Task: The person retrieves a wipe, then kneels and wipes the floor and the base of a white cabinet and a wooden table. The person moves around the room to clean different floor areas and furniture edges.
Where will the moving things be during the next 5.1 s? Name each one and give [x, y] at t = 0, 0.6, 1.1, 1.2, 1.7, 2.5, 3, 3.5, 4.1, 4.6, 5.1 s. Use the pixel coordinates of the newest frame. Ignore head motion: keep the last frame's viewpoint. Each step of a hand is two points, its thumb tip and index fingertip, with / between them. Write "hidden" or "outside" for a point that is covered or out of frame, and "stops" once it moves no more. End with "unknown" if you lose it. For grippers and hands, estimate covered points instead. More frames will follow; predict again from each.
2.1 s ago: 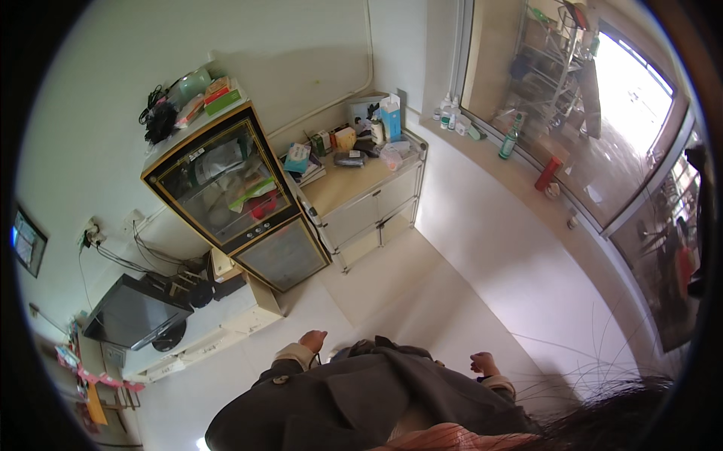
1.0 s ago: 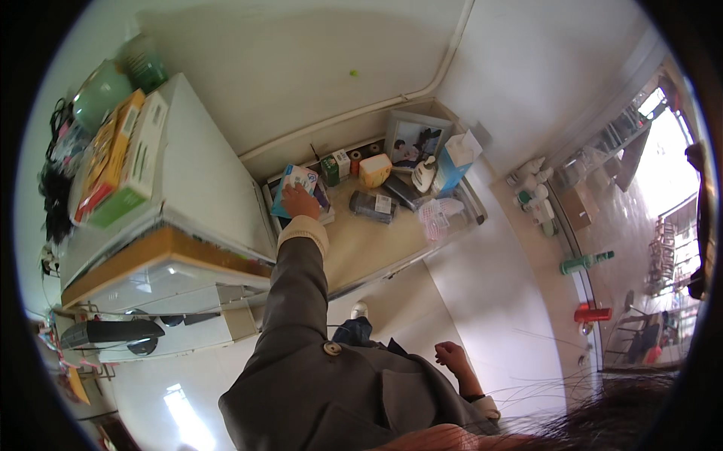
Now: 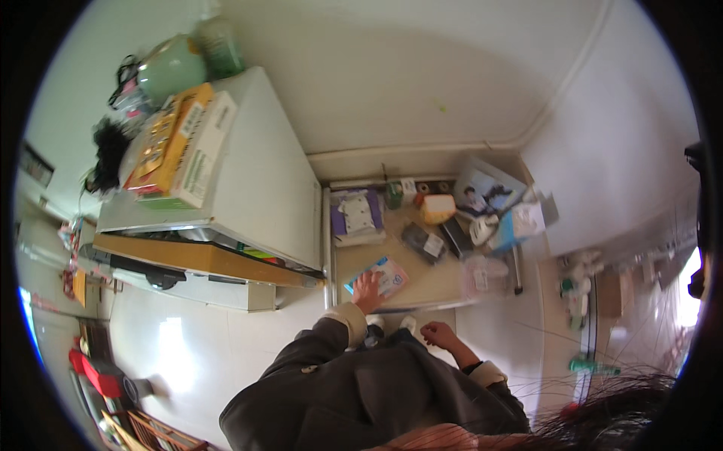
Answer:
white wipe: hidden hidden hidden hidden hidden hidden hidden hidden hidden [416, 267] [448, 287]
left hand: [387, 294]/[381, 273] [390, 284]/[383, 263] [391, 276]/[381, 259] [386, 268]/[377, 256] [359, 267]/[355, 263] [371, 291]/[367, 283] [368, 290]/[363, 285] [365, 290]/[361, 288] [365, 290]/[362, 289] [373, 288]/[368, 284] [382, 292]/[380, 281]
right hand: [421, 331]/[422, 334] [390, 302]/[391, 282] [392, 301]/[393, 280] [391, 302]/[389, 277] [403, 286]/[403, 281] [373, 285]/[377, 283] [383, 280]/[382, 278] [390, 282]/[391, 281] [377, 283]/[379, 281] [431, 238]/[428, 239] [445, 268]/[442, 264]

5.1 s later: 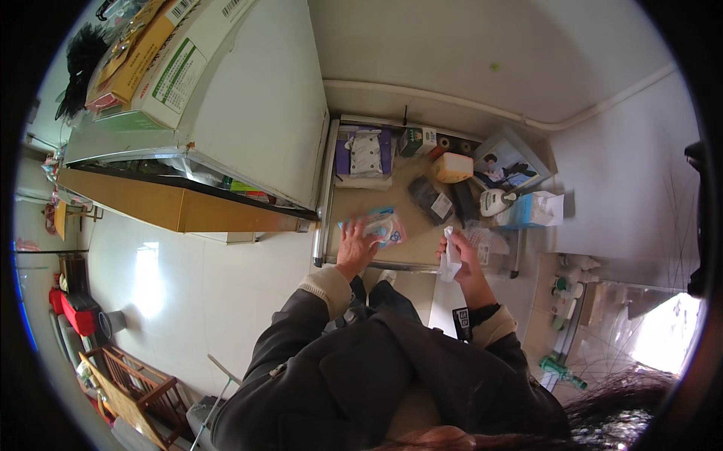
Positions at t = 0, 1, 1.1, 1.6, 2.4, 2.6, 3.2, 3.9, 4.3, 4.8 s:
white wipe: [451, 256] [325, 311] [313, 314] [226, 378] [162, 353] [148, 350] [106, 329] [93, 271] [90, 261] [92, 261]
left hand: [377, 245]/[377, 233] [319, 303]/[325, 302] [305, 309]/[311, 309] [222, 386]/[222, 375] [158, 362]/[158, 357] [145, 361]/[145, 357] [109, 337]/[109, 333] [94, 317]/[96, 316] [85, 304]/[87, 303] [81, 296]/[83, 296]
right hand: [452, 235]/[449, 230] [329, 307]/[331, 303] [317, 313]/[319, 309] [224, 374]/[225, 370] [158, 341]/[160, 341] [147, 340]/[149, 342] [97, 320]/[103, 321] [90, 266]/[91, 266] [88, 257]/[89, 255] [91, 256]/[93, 256]

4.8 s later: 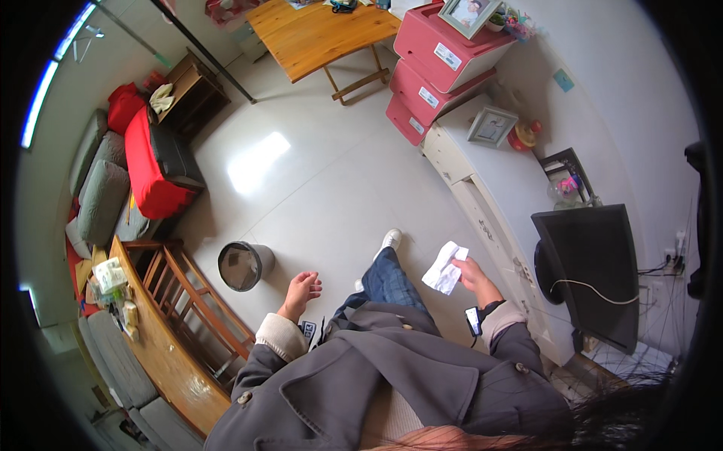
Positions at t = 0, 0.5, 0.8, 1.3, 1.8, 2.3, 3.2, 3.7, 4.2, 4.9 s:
white wipe: [445, 267] [451, 222] [443, 213] [443, 201] [440, 202] [439, 202] [447, 194] [441, 201] [442, 187] [427, 166]
left hand: [315, 273]/[316, 275] [336, 227]/[337, 231] [345, 206]/[347, 208] [355, 200]/[355, 202] [354, 210]/[353, 211] [353, 212]/[352, 213] [354, 211]/[353, 212] [350, 212]/[350, 213] [347, 216]/[346, 216] [365, 191]/[365, 192]
right hand: [452, 259]/[447, 255] [452, 218]/[448, 217] [446, 209]/[443, 206] [433, 205]/[440, 199] [428, 200]/[442, 199] [429, 198]/[442, 196] [436, 197]/[446, 198] [431, 197]/[444, 196] [431, 186]/[446, 185] [419, 170]/[430, 165]

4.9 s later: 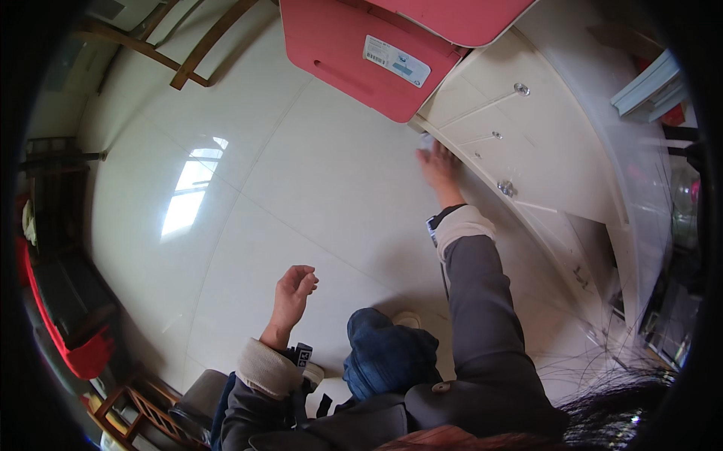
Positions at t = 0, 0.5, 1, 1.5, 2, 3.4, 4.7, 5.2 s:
white wipe: [430, 144] [436, 147] [467, 182] [466, 179] [464, 172] [533, 264] [485, 215] [478, 218]
left hand: [312, 279]/[314, 276] [324, 303]/[323, 299] [328, 300]/[326, 295] [327, 298]/[326, 292] [326, 299]/[327, 295] [361, 294]/[359, 289] [364, 292]/[361, 288] [357, 287]/[355, 282]
right hand: [417, 158]/[436, 139] [424, 163]/[444, 142] [446, 191]/[467, 173] [446, 187]/[471, 172] [451, 182]/[469, 166] [519, 249]/[532, 253] [469, 222]/[489, 212] [465, 226]/[482, 213]

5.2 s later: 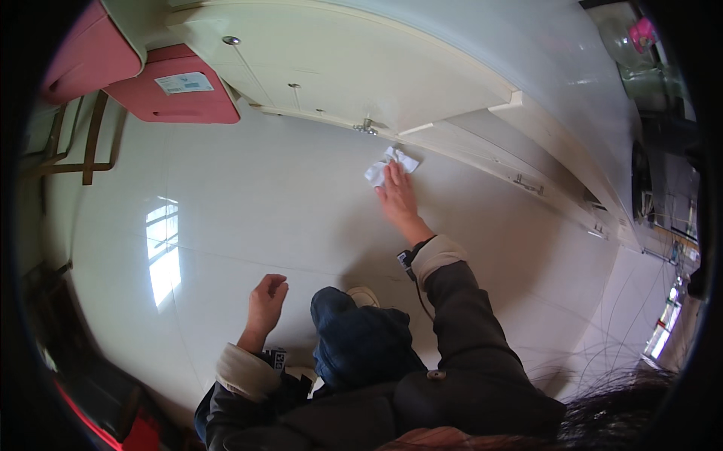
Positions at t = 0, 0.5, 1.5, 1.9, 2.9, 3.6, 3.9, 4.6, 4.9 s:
white wipe: [391, 166] [407, 159] [302, 129] [314, 132] [310, 132] [315, 131] [280, 212] [262, 182] [256, 121]
left hand: [284, 286]/[283, 281] [291, 290]/[290, 285] [276, 304]/[273, 299] [276, 306]/[274, 300] [279, 309]/[277, 303] [278, 304]/[276, 299] [279, 303]/[277, 297] [273, 306]/[271, 301] [264, 319]/[262, 315]
right hand: [380, 180]/[393, 159] [391, 184]/[403, 166] [301, 147]/[313, 118] [316, 148]/[321, 124] [314, 141]/[314, 122] [318, 143]/[320, 124] [290, 233]/[277, 222] [275, 210]/[258, 193] [252, 145]/[251, 116]

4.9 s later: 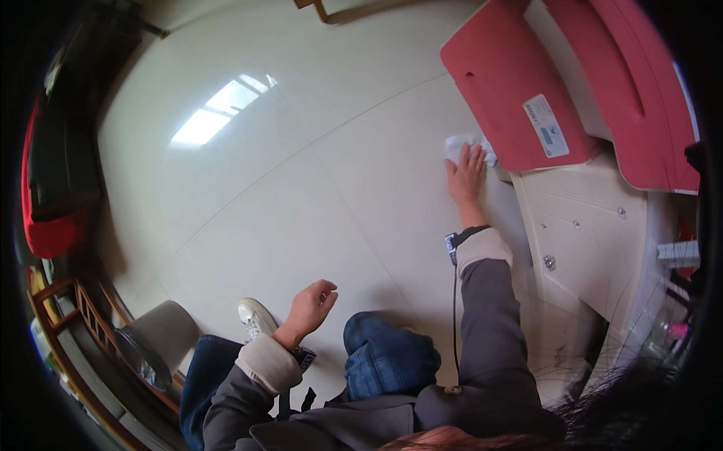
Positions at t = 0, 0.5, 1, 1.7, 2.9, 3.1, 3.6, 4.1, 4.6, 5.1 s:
white wipe: [469, 151] [435, 108] [493, 141] [463, 168] [333, 132] [299, 238] [462, 182] [495, 287] [425, 169] [506, 227]
right hand: [447, 159]/[468, 142] [422, 124]/[437, 102] [469, 145]/[492, 147] [430, 198]/[457, 169] [335, 148]/[330, 127] [309, 254]/[295, 241] [441, 196]/[454, 174] [479, 276]/[496, 274] [409, 190]/[419, 165] [498, 227]/[513, 224]

